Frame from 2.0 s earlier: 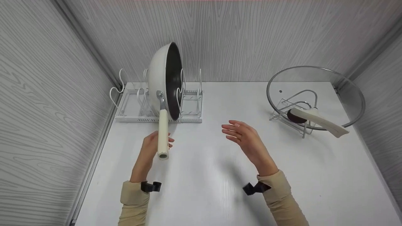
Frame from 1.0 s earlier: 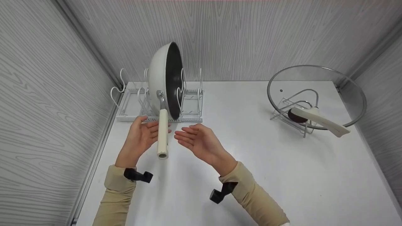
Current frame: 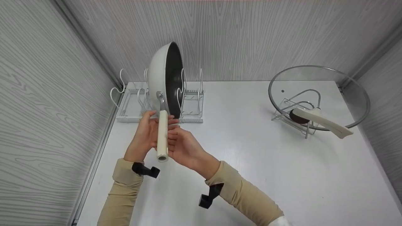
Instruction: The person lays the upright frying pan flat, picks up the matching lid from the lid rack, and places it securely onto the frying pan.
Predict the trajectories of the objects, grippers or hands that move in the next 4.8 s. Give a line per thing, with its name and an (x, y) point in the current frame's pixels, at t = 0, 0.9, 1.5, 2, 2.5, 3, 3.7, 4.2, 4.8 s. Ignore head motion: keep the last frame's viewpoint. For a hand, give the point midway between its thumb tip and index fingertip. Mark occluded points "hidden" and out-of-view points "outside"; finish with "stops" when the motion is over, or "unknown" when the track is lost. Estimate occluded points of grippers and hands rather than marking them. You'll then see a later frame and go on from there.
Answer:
white frying pan with dark interior: (166, 82) (166, 82) (165, 82) (165, 82) (165, 82) (165, 82) (165, 81) (164, 78) (159, 69)
left hand: (163, 112) (166, 108) (167, 111) (167, 113) stops
right hand: (161, 130) (151, 132) (151, 133) (153, 134) (155, 140) (156, 142) (157, 143) (158, 144) (155, 152)

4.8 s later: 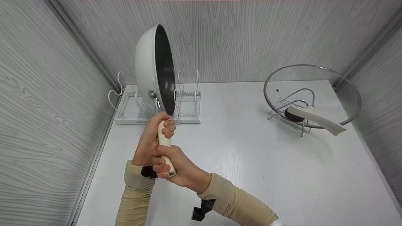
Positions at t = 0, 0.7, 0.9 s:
white frying pan with dark interior: (156, 71) (149, 63) (146, 61)
right hand: (153, 151) (147, 161) (146, 165)

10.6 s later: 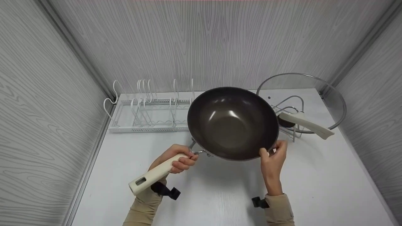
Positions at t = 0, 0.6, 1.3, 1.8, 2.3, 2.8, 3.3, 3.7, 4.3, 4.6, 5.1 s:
white frying pan with dark interior: (232, 124) (234, 137) (236, 142) (237, 142) (236, 143) (235, 144) (232, 145) stops
left hand: (189, 154) (190, 157) (192, 157) (192, 157) (190, 157) (190, 157) (187, 155) (183, 153) (176, 152) (178, 155) (186, 163)
right hand: (266, 146) (262, 159) (261, 163) (260, 164) (258, 165) (256, 167) (248, 172) (244, 173) (242, 175) (249, 173) (260, 163)

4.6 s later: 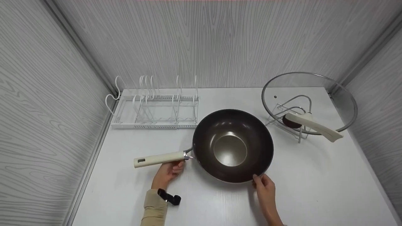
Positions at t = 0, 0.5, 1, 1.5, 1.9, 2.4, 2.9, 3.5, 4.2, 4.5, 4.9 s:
left hand: (179, 153) (188, 162) (191, 159) (200, 151) (211, 138) (236, 130) (253, 117) (271, 116) (280, 117) stops
right hand: (252, 174) (264, 164) (282, 149) (305, 134) (311, 127) (314, 124) (310, 121) (309, 124) stops

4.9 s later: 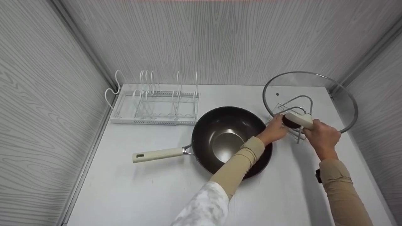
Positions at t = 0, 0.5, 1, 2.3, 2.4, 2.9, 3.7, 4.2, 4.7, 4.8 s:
glass lid with cream handle: (310, 104) (313, 102) (317, 98) (332, 87) (332, 88) (332, 95) (310, 101) (286, 107) (265, 114) (261, 116)
left hand: (283, 118) (284, 118) (282, 115) (276, 134) (273, 136) (248, 142) (198, 138) (177, 148) (173, 150) (172, 150)
right hand: (308, 124) (312, 123) (316, 120) (325, 118) (326, 119) (325, 128) (306, 137) (294, 139) (281, 137) (278, 138)

